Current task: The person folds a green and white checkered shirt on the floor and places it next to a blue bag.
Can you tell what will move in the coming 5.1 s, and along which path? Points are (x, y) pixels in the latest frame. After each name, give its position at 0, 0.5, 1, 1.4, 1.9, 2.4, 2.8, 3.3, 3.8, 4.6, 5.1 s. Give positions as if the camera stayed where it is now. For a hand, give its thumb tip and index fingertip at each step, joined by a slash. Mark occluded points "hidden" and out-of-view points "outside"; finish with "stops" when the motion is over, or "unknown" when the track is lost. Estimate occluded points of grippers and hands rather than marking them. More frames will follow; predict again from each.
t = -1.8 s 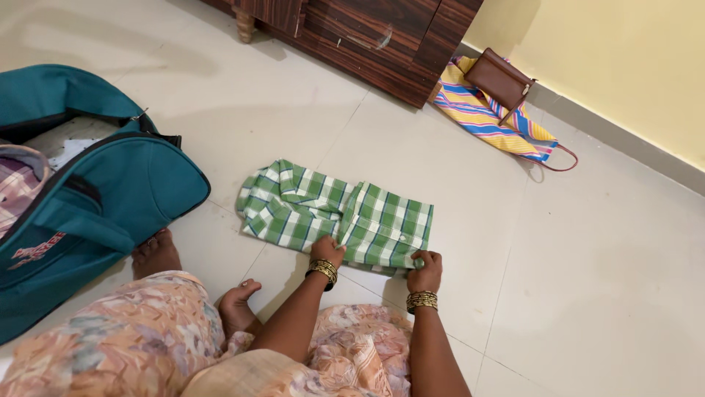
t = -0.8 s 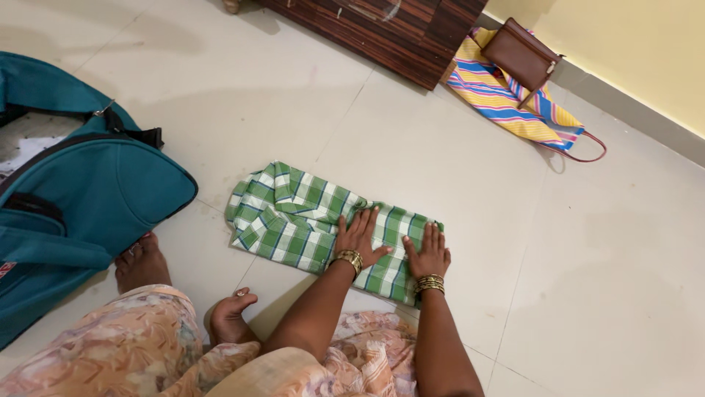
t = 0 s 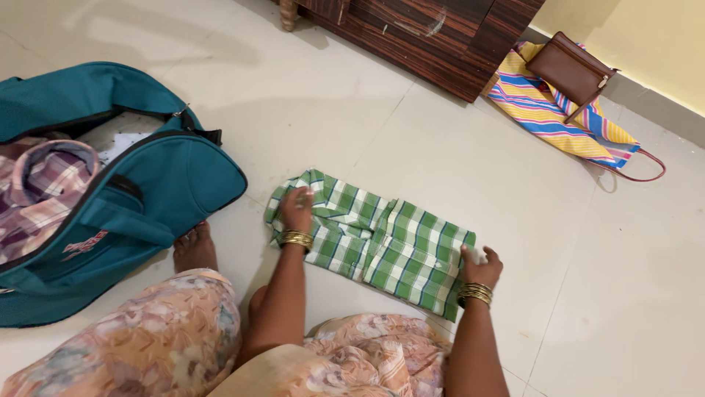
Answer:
green and white checkered shirt: (372, 238) (383, 239) (323, 217) (339, 216) (389, 175) (398, 228) (391, 229) (383, 219) (387, 226) (375, 245) (377, 250)
left hand: (310, 195)/(307, 191) (292, 210)/(287, 213) (271, 193)/(290, 215) (311, 222)/(290, 212) (386, 221)/(396, 218) (416, 269)/(392, 229) (354, 252)/(381, 221) (380, 263)/(387, 238) (361, 252)/(341, 247) (352, 240)/(332, 237) (347, 226)/(338, 222)
right hand: (457, 250)/(483, 247) (459, 265)/(476, 266) (351, 210)/(358, 195) (434, 252)/(439, 248) (460, 252)/(462, 248) (444, 248)/(447, 244) (444, 246)/(447, 242) (415, 250)/(428, 236) (415, 251)/(422, 245) (381, 269)/(397, 234) (408, 248)/(429, 239)

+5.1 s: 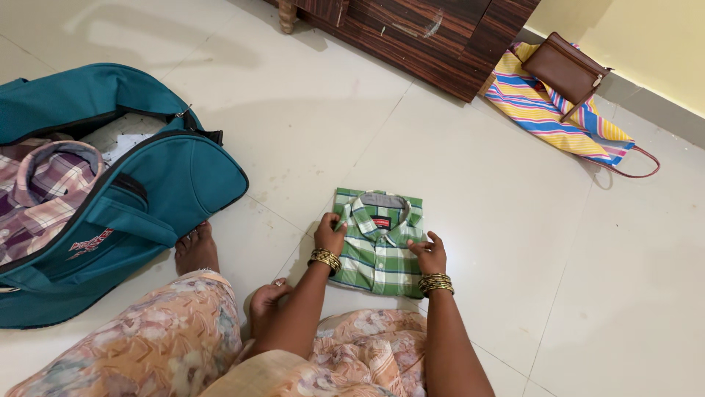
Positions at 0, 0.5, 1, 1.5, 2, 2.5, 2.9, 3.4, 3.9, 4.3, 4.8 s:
green and white checkered shirt: (378, 246) (379, 253) (427, 233) (590, 275) (432, 236) (425, 210) (450, 231) (444, 256) (444, 256) (428, 225) (459, 216)
left hand: (347, 224)/(338, 219) (355, 226)/(357, 224) (389, 203)/(393, 182) (558, 250)/(514, 181) (347, 97)/(281, 72) (321, 204)/(301, 196) (324, 233)/(312, 238) outside (374, 282)/(366, 270) (393, 281)/(384, 273) (393, 251)/(386, 242)
right hand: (409, 243)/(429, 233) (418, 245)/(422, 239) (481, 247)/(487, 230) outside (498, 163)/(591, 93) (406, 297)/(414, 276) (414, 299)/(433, 283) (415, 306)/(438, 288) (408, 298)/(430, 281) (423, 305)/(439, 296) (419, 292)/(432, 264)

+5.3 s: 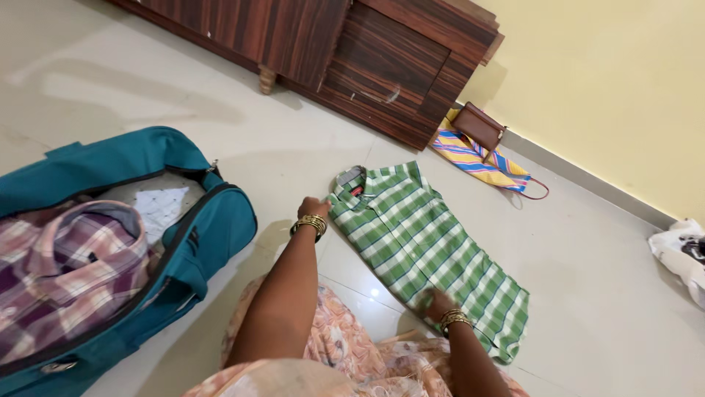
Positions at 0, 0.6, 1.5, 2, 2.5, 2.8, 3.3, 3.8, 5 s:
green and white checkered shirt: (430, 254) (423, 258) (445, 242) (497, 215) (443, 265) (440, 260) (411, 264) (409, 271) (425, 297)
left hand: (331, 202)/(321, 209) (338, 219)/(323, 212) (350, 134)/(342, 109) (328, 140)/(306, 103) (382, 269)/(381, 251) (372, 294)/(369, 269) (359, 256)/(352, 246) (372, 242)/(366, 244) (390, 276)/(391, 278)
right hand: (418, 310)/(424, 293) (472, 341)/(489, 345) (628, 276)/(617, 270) (653, 285)/(695, 297) (430, 309)/(435, 293) (425, 330)/(430, 306) (413, 314)/(419, 297) (401, 331)/(401, 326) (417, 293)/(414, 286)

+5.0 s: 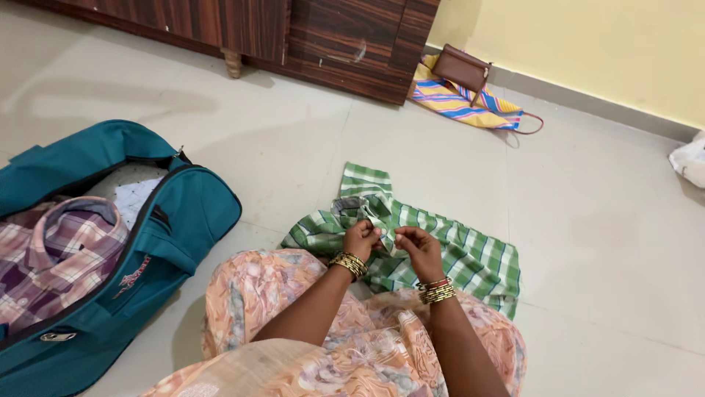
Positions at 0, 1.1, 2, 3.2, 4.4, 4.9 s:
left hand: (378, 228)/(379, 230) (387, 228)/(381, 224) (406, 240)/(402, 235) (396, 235)/(389, 234) (416, 246)/(406, 239) (399, 235)/(394, 239)
right hand: (400, 237)/(398, 232) (384, 239)/(389, 233) (422, 223)/(423, 219) (403, 231)/(407, 230) (429, 220)/(431, 215) (416, 227)/(413, 223)

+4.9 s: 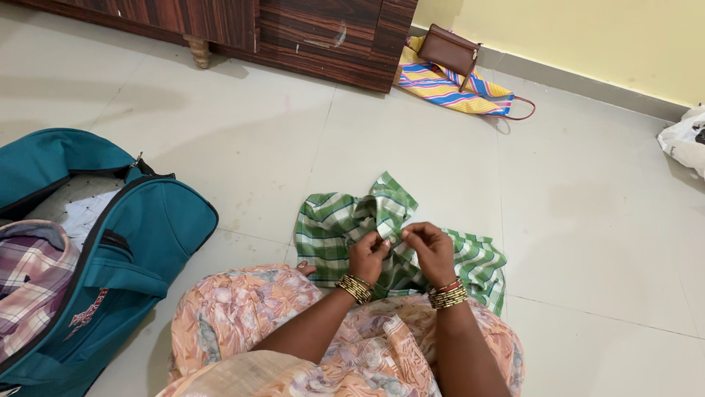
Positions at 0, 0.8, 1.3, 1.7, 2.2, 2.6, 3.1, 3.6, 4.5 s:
green and white checkered shirt: (397, 243) (394, 243) (393, 245) (382, 241) (376, 241) (370, 229) stops
left hand: (388, 242)/(384, 245) (387, 245)/(380, 247) (382, 235)/(376, 243) (350, 203)/(352, 211) (345, 204)/(347, 198) (384, 234)/(384, 241) (382, 235)/(384, 236) (387, 240)/(381, 242) (391, 244)/(386, 237)
right hand: (406, 234)/(403, 229) (393, 241)/(398, 237) (388, 252)/(389, 237) (403, 237)/(403, 231) (398, 233)/(397, 230) (409, 231)/(410, 230) (400, 239)/(398, 235) (395, 241)/(398, 238) (405, 235)/(400, 232)

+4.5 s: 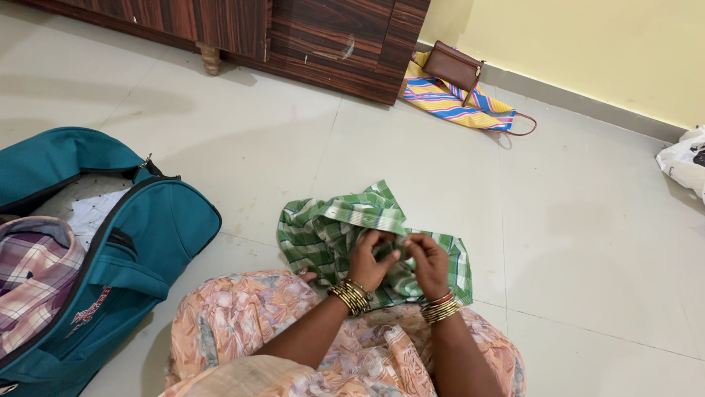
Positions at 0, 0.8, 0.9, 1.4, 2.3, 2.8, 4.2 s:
green and white checkered shirt: (372, 237) (383, 242) (382, 247) (371, 247) (372, 261) (369, 254) (366, 250)
left hand: (395, 251)/(390, 243) (389, 240)/(387, 239) (380, 232)/(376, 228) (353, 214)/(349, 203) (360, 216)/(357, 222) (372, 256)/(372, 261) (380, 274)/(382, 264)
right hand: (408, 242)/(404, 239) (411, 242)/(409, 235) (401, 254)/(399, 244) (376, 270)/(392, 227) (467, 242)/(473, 239) (384, 270)/(383, 266) (422, 254)/(418, 250)

